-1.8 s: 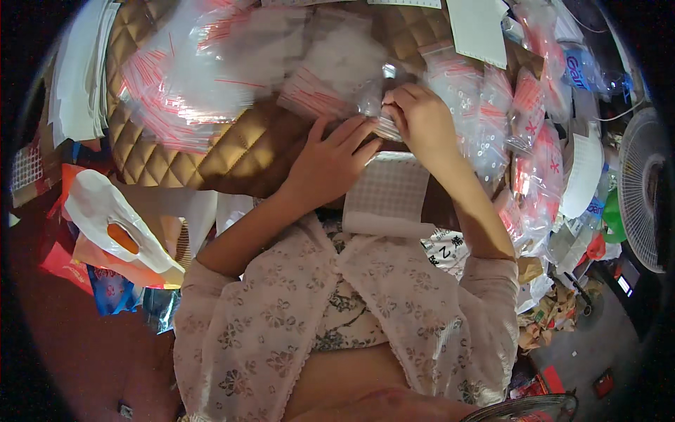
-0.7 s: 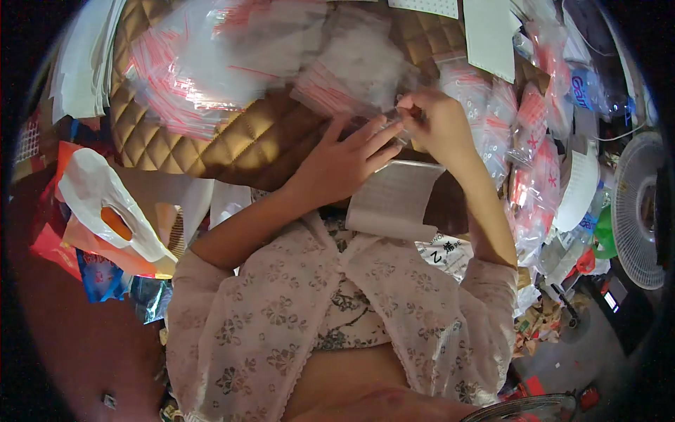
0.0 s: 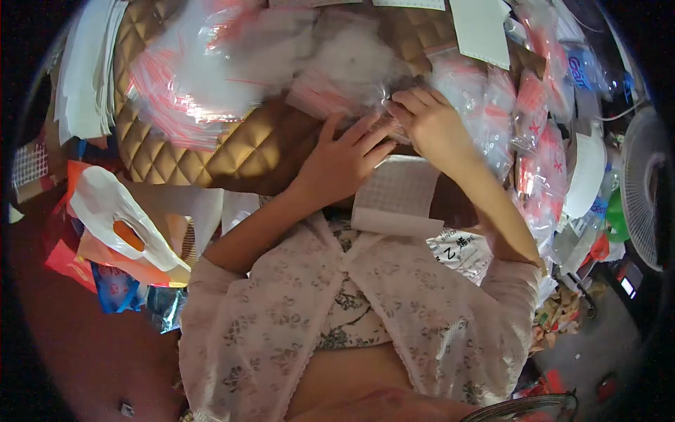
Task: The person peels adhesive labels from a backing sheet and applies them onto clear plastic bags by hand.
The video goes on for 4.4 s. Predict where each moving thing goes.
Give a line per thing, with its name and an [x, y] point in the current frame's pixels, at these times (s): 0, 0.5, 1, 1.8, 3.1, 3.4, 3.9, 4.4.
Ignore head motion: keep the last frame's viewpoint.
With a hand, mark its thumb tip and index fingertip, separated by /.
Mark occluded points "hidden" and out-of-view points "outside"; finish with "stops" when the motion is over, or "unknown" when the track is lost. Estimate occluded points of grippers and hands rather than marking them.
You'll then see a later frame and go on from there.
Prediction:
white label backing sheet: [398, 195] [391, 187] [393, 202] [403, 186] [403, 186] [407, 191] [417, 194] [401, 187]
left hand: [374, 163]/[386, 144] [373, 146]/[382, 151] [368, 158]/[378, 169] [377, 154]/[388, 135] [373, 156]/[385, 140] [370, 163]/[381, 151] [372, 171]/[383, 161] [367, 144]/[362, 146]
right hand: [405, 120]/[394, 104] [416, 151]/[417, 132] [389, 170]/[389, 161] [394, 85]/[391, 76] [447, 103]/[450, 87] [455, 143]/[451, 112] [455, 142]/[452, 119] [422, 178]/[434, 151]

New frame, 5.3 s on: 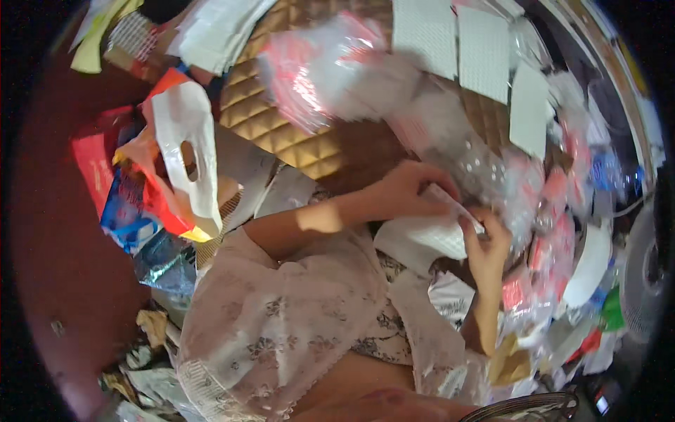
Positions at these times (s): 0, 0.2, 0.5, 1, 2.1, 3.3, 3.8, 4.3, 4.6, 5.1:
white label backing sheet: [424, 232] [426, 231] [429, 229] [429, 202] [417, 204] [417, 216] [417, 213] [419, 210] [398, 205] [420, 215]
left hand: [442, 209]/[447, 199] [448, 208]/[452, 198] [458, 204]/[460, 198] [444, 169]/[445, 163] [420, 168]/[433, 155] [423, 183]/[436, 169] [426, 182]/[432, 172] [426, 172]/[430, 182] [408, 156]/[417, 168] [424, 184]/[434, 172]
right hand: [465, 220]/[466, 215] [465, 218]/[466, 214] [469, 211]/[470, 206] [475, 187]/[473, 176] [452, 144]/[465, 127] [441, 151]/[451, 132] [464, 147]/[473, 137] [443, 181]/[443, 169] [429, 197]/[430, 180] [469, 154]/[480, 135]

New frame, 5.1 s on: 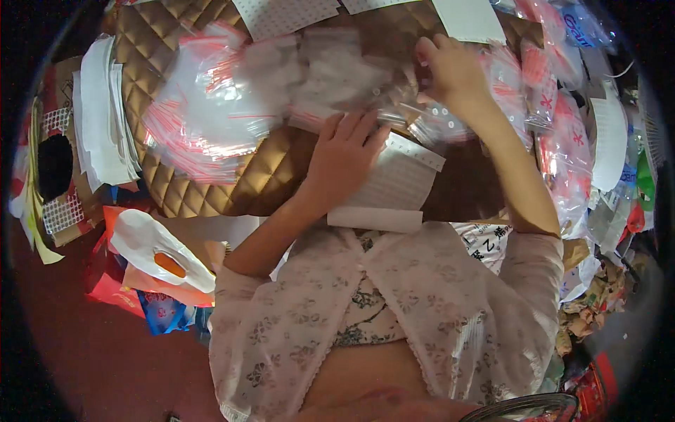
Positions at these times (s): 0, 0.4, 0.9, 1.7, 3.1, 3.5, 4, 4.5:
white label backing sheet: [388, 183] [388, 183] [388, 183] [388, 183] [394, 186] [393, 196] [372, 187] [388, 183]
left hand: [378, 146]/[382, 126] [366, 152]/[369, 130] [368, 151]/[376, 134] [362, 156]/[371, 135] [362, 158]/[367, 153] [383, 151]/[392, 153] [344, 151]/[354, 165] [362, 158]/[366, 139]
right hand: [413, 80]/[414, 53] [380, 87]/[368, 75] [375, 105]/[371, 79] [415, 84]/[413, 72] [429, 130]/[429, 104] [390, 156]/[390, 134] [381, 154]/[374, 147] [399, 80]/[398, 66]

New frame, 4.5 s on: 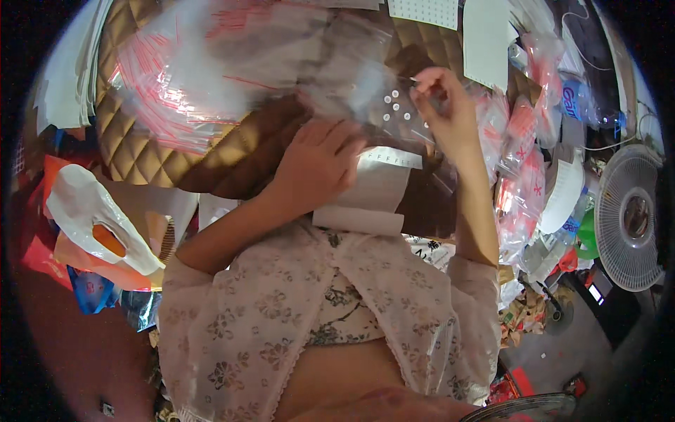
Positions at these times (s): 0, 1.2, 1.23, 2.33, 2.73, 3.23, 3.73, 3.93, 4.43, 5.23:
white label backing sheet: [369, 190] [374, 191] [374, 191] [367, 195] [375, 195] [373, 196] [358, 191] [355, 189] [372, 182] [372, 182]
left hand: [350, 159]/[359, 141] [363, 156]/[370, 137] [364, 158]/[372, 141] [368, 160]/[364, 147] [362, 147]/[366, 134] [381, 149]/[382, 138] [351, 147]/[366, 146] [332, 154]/[344, 132] [351, 148]/[361, 128] [351, 150]/[363, 131]
right hand: [410, 96]/[416, 83] [369, 110]/[386, 95] [367, 111]/[384, 96] [395, 165]/[395, 154] [421, 167]/[422, 160] [415, 157]/[421, 143] [401, 164]/[401, 159] [412, 138]/[419, 128] [384, 85]/[395, 66] [378, 99]/[387, 86]

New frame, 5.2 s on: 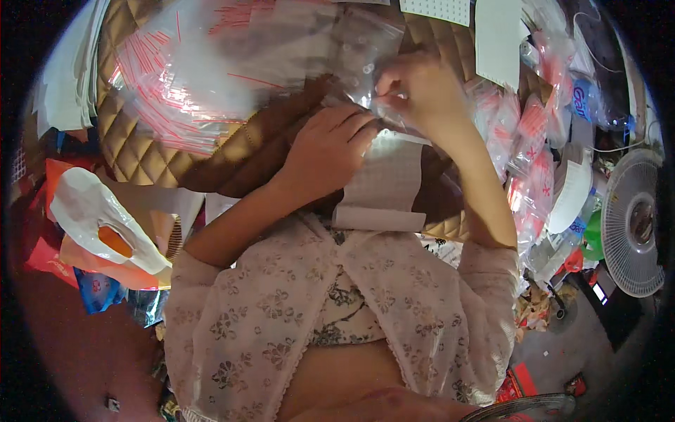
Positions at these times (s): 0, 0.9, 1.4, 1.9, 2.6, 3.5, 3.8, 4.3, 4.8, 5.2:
white label backing sheet: [384, 181] [375, 189] [375, 185] [375, 185] [375, 185] [374, 197] [367, 188] [396, 183] [388, 182] [426, 177]
clear zip bag with round label: hidden hidden hidden hidden [366, 44] [366, 44] [366, 44] [366, 56] [369, 49] [385, 50]
left hand: [361, 148]/[372, 130] [362, 139]/[374, 139] [349, 143]/[356, 120] [358, 149]/[367, 126] [357, 140]/[366, 119] [355, 172]/[353, 165] [349, 147]/[349, 164] [374, 165]/[372, 155] [366, 154]/[358, 147] [350, 180]/[351, 166]
right hand: [388, 95]/[397, 83] [386, 158]/[384, 143] [386, 99]/[381, 80] [381, 91]/[385, 68] [391, 70]/[395, 62] [377, 162]/[365, 152] [380, 161]/[366, 152] [397, 59]/[399, 44] [379, 74]/[389, 50] [517, 167]/[532, 154]

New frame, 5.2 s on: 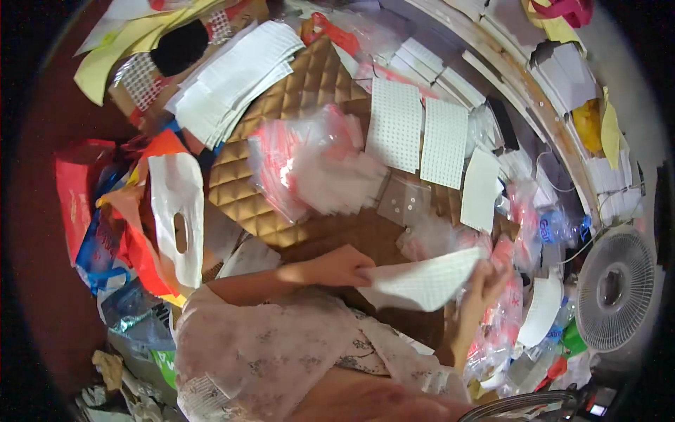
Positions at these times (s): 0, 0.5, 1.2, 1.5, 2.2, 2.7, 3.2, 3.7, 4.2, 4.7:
white label backing sheet: [420, 282] [399, 248] [242, 65] [224, 63] [240, 65] stops
bunch of labelled clear zip bags: [448, 245] [448, 245] [448, 245] [448, 245] [448, 245] [448, 245] [453, 257] [455, 259] [446, 249] [442, 251]
clear zip bag with round label: [404, 200] [404, 200] [404, 200] [404, 200] [404, 200] [404, 200] [404, 200] [417, 205] [436, 219] hidden
left hand: [369, 277]/[370, 271] [330, 228]/[341, 213] [207, 90]/[214, 91] [205, 91]/[212, 98] [218, 72]/[192, 61] [298, 91]/[293, 86] [382, 174]/[388, 166] [389, 184]/[395, 177] [414, 221]/[418, 195] [431, 244]/[427, 215]
right hand: [480, 266]/[490, 257] [457, 284]/[459, 268] [527, 244]/[525, 248] [509, 243]/[507, 247] [505, 284]/[499, 289] [468, 292]/[475, 285] [469, 263]/[479, 250] [454, 295]/[473, 280] [464, 253]/[481, 244] [441, 250]/[461, 241]

